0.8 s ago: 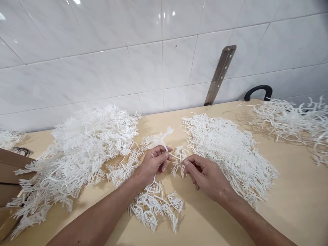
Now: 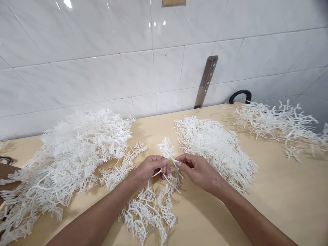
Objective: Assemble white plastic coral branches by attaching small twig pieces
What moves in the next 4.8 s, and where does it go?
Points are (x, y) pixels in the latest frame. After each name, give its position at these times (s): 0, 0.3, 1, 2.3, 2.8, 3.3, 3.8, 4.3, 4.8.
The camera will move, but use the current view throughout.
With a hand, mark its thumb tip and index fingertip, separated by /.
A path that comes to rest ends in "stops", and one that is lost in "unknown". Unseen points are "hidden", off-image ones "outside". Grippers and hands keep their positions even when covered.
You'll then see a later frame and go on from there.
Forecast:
left hand: (170, 162)/(164, 172) (172, 160)/(169, 164) (170, 157)/(163, 167) (175, 165)/(171, 168) (167, 152)/(165, 163) (174, 158)/(166, 169) (178, 167)/(171, 169) (176, 163)/(167, 170) (177, 163)/(172, 169)

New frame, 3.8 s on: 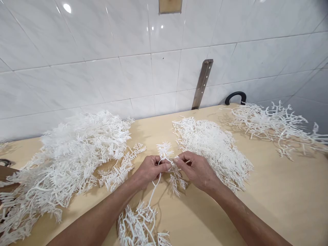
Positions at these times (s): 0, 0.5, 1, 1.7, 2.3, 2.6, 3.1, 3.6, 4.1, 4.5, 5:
white plastic coral branch: (156, 189) (156, 189) (157, 191) (156, 193) (157, 194) (157, 194) (158, 193) (159, 194) stops
left hand: (175, 166)/(169, 169) (174, 162)/(165, 169) (175, 162)/(170, 168) (172, 158)/(162, 171) (173, 159)/(162, 170) (174, 162)/(167, 170) (172, 157)/(168, 166) (173, 159)/(167, 167) (174, 160)/(167, 166) (177, 162)/(171, 165) (175, 161)/(172, 164)
right hand: (175, 159)/(179, 168) (173, 162)/(175, 167) (172, 165)/(175, 170) (170, 166)/(175, 173) (171, 166)/(180, 175) (171, 168)/(177, 176) (172, 167)/(175, 171) (177, 159)/(175, 162) (177, 160)/(177, 165) stops

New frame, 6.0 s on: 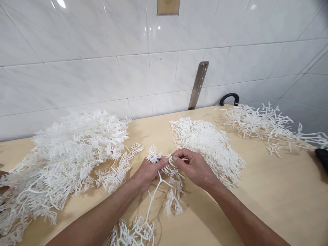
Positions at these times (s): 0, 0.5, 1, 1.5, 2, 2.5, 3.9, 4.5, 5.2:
right hand: (175, 158)/(173, 161) (174, 158)/(173, 162) (171, 158)/(171, 164) (172, 161)/(172, 166) (176, 162)/(176, 166) (200, 144)/(201, 146) (172, 162)/(173, 167) (185, 154)/(185, 158) (170, 159)/(169, 160)

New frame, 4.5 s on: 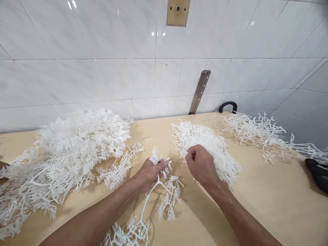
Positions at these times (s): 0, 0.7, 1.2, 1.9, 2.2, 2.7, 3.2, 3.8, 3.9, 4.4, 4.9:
left hand: (173, 161)/(168, 165) (168, 156)/(161, 164) (172, 159)/(164, 168) (170, 157)/(163, 165) (169, 157)/(165, 163) (171, 158)/(164, 167) (172, 162)/(166, 170) (175, 163)/(165, 169) (175, 164)/(164, 170) (176, 167)/(167, 169) (172, 163)/(166, 170)
right hand: (186, 155)/(185, 159) (172, 159)/(170, 160) (173, 161)/(170, 163) (205, 144)/(206, 144) (183, 152)/(181, 154) (171, 164)/(169, 167) (174, 162)/(173, 166) (174, 164)/(171, 167) (176, 165)/(173, 169) (185, 155)/(184, 159) (186, 151)/(184, 153)

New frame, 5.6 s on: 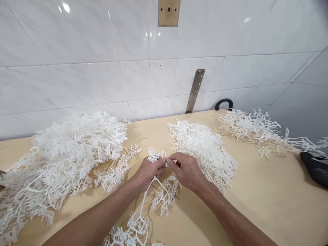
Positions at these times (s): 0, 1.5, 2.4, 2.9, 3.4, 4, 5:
white plastic coral branch: (150, 191) (155, 182) (154, 181) (156, 181) (157, 178) (153, 176) (152, 178)
left hand: (170, 158)/(163, 167) (175, 153)/(169, 157) (173, 148)/(168, 159) (174, 149)/(167, 160) (173, 148)/(166, 160) (169, 146)/(165, 155) (169, 147)/(163, 158)
right hand: (170, 160)/(168, 164) (193, 140)/(193, 144) (173, 154)/(169, 157) (173, 157)/(172, 161) (173, 155)/(172, 160) (180, 150)/(180, 153) (171, 155)/(169, 159)

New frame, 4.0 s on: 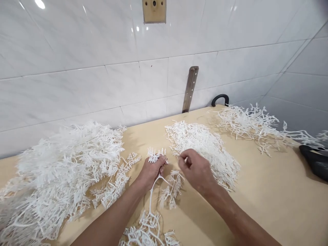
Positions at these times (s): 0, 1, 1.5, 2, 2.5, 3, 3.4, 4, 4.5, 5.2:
white plastic coral branch: (155, 191) (154, 193) (155, 194) (152, 194) (151, 197) (155, 191) (155, 191) (155, 192) stops
left hand: (169, 155)/(165, 165) (169, 157)/(164, 169) (171, 158)/(164, 168) (177, 169)/(170, 171) (178, 179)/(175, 177) (169, 159)/(167, 164) (166, 155)/(164, 162) (170, 159)/(167, 164) (170, 158)/(167, 166) (169, 159)/(165, 166)
right hand: (181, 159)/(181, 162) (171, 165)/(170, 169) (171, 169)/(170, 174) (198, 145)/(200, 145) (172, 165)/(170, 165) (174, 161)/(176, 166) (169, 162)/(173, 170) (171, 162)/(171, 159) (173, 159)/(171, 160) (175, 161)/(172, 162)

